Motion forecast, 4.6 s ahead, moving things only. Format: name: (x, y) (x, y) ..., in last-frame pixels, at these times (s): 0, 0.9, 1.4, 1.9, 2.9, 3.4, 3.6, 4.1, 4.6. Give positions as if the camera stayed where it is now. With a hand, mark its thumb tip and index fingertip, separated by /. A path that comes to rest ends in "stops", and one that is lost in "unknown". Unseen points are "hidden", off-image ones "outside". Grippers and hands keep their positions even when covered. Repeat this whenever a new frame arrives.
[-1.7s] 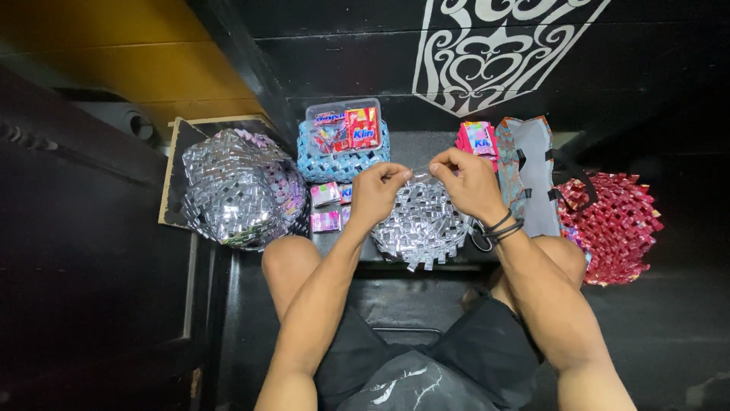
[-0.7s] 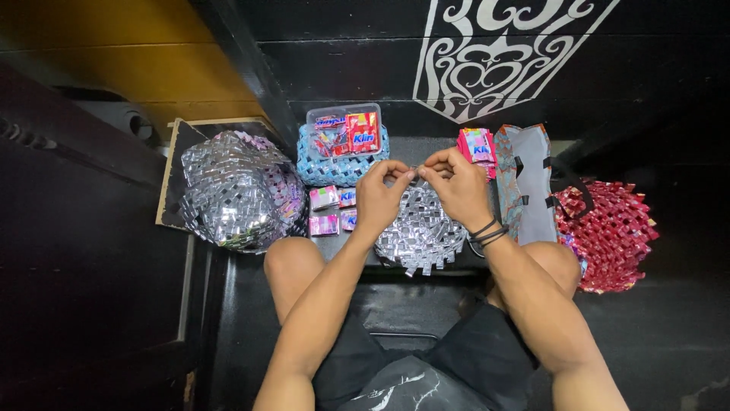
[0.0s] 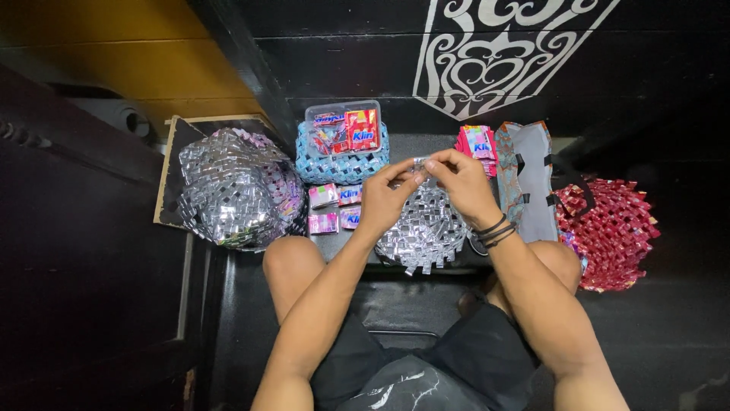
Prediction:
left hand: (423, 178)/(416, 161) (417, 176)/(417, 170) (421, 178)/(419, 171) (414, 174)/(418, 173) (420, 186)/(419, 179) (417, 174)/(414, 170) (421, 177)/(415, 171) (412, 171)/(413, 169) (421, 177)/(416, 162)
right hand: (426, 164)/(426, 162) (420, 171)/(422, 166) (418, 175)/(424, 166) (419, 172)/(420, 169) (415, 182)/(423, 176) (421, 177)/(423, 172) (422, 174)/(424, 172) (428, 170)/(424, 168) (425, 178)/(428, 173)

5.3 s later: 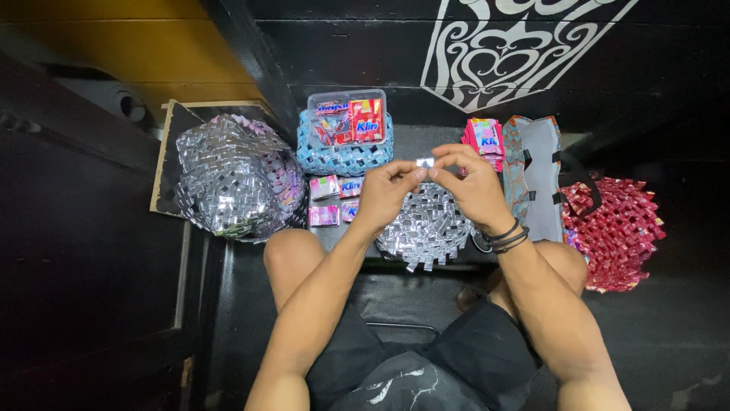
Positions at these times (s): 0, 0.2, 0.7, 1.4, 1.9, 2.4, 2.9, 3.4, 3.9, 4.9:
left hand: (425, 172)/(422, 167) (424, 172)/(425, 168) (428, 175)/(427, 171) (425, 174)/(421, 168) (428, 173)/(425, 165) (417, 166)/(413, 155) (422, 169)/(416, 143) (427, 180)/(416, 147) (424, 181)/(419, 156) (425, 173)/(421, 157)

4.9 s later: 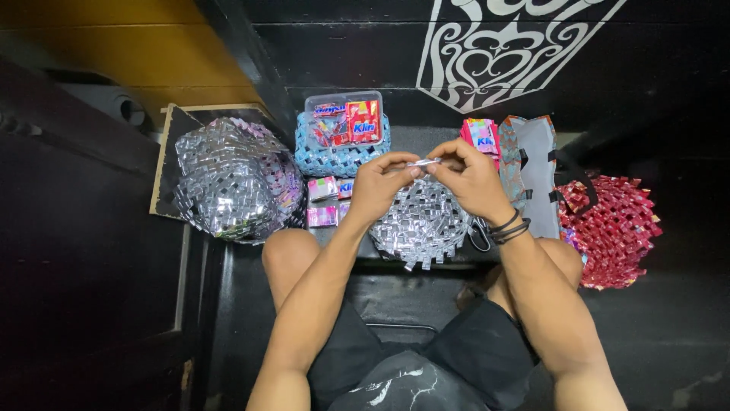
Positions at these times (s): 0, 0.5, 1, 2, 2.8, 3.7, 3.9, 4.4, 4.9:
left hand: (421, 171)/(417, 156) (419, 168)/(413, 152) (418, 169)/(416, 154) (421, 169)/(417, 157) (413, 165)/(407, 141) (422, 168)/(420, 157) (419, 166)/(416, 156) (412, 164)/(410, 159) (417, 167)/(418, 164)

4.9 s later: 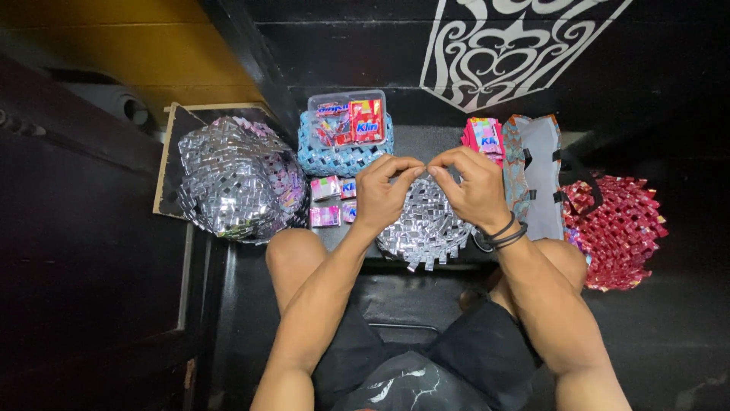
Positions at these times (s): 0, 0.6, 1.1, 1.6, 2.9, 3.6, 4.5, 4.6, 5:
small silver foil wrapper strip: (425, 167) (423, 164) (424, 168) (424, 168) (419, 165) (425, 167) (419, 165) (420, 164) (436, 186)
left hand: (421, 167)/(422, 164) (409, 162)/(410, 160) (416, 168)/(415, 163) (421, 168)/(425, 165) (427, 172)/(423, 159) (415, 166)/(417, 164) (404, 166)/(407, 165) (406, 168)/(406, 167) (391, 165)/(391, 165)
right hand: (431, 166)/(431, 166) (438, 164)/(437, 165) (431, 167)/(434, 170) (425, 170)/(429, 171) (433, 167)/(431, 162) (433, 169)/(432, 164) (432, 166)/(433, 155) (435, 166)/(433, 157) (447, 176)/(443, 173)

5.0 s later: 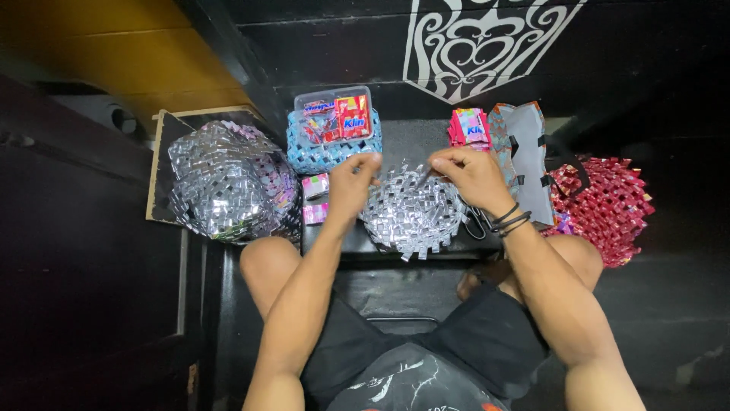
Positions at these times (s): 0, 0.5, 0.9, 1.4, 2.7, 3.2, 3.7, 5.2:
small red and pink wrapper piece: hidden hidden hidden hidden hidden (365, 158) (426, 152) (424, 153)
left hand: (378, 157)/(379, 157) (309, 154)/(312, 170) (281, 151)/(277, 148) (280, 145)/(279, 142) (295, 139)/(293, 135) (354, 148)/(359, 138) (425, 154)/(419, 138) (416, 150)/(421, 141)
right hand: (434, 165)/(430, 163) (446, 163)/(443, 152) (342, 138)/(341, 137) (334, 129)/(333, 130) (312, 121)/(318, 127) (376, 157)/(373, 161) (426, 166)/(429, 160) (430, 159)/(431, 155)

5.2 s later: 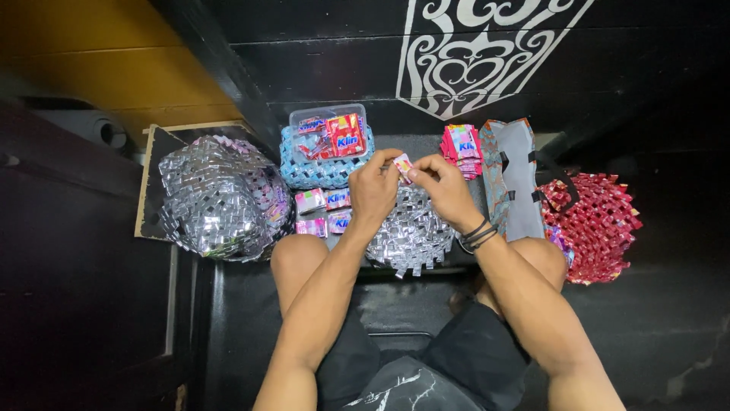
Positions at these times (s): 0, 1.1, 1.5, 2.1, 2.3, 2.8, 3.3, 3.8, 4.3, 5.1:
small red and pink wrapper piece: (404, 167) (413, 160) (419, 160) (423, 160) (418, 158) (412, 166) (420, 164) (416, 157) (421, 160) (424, 168)
left hand: (395, 164)/(400, 155) (415, 174)/(412, 171) (420, 178)/(421, 166) (416, 169)/(413, 166) (410, 165)/(408, 163) (405, 160)/(408, 166) (428, 180)/(422, 176) (415, 171)/(414, 171) (414, 175)/(411, 172) (410, 179)/(414, 179)
right hand: (410, 173)/(410, 169) (415, 166)/(416, 163) (418, 163)/(422, 157) (429, 162)/(431, 162) (418, 165)/(426, 162) (409, 177)/(415, 170) (426, 162)/(426, 164) (420, 166)/(422, 154) (420, 174)/(424, 163) (425, 168)/(428, 159)

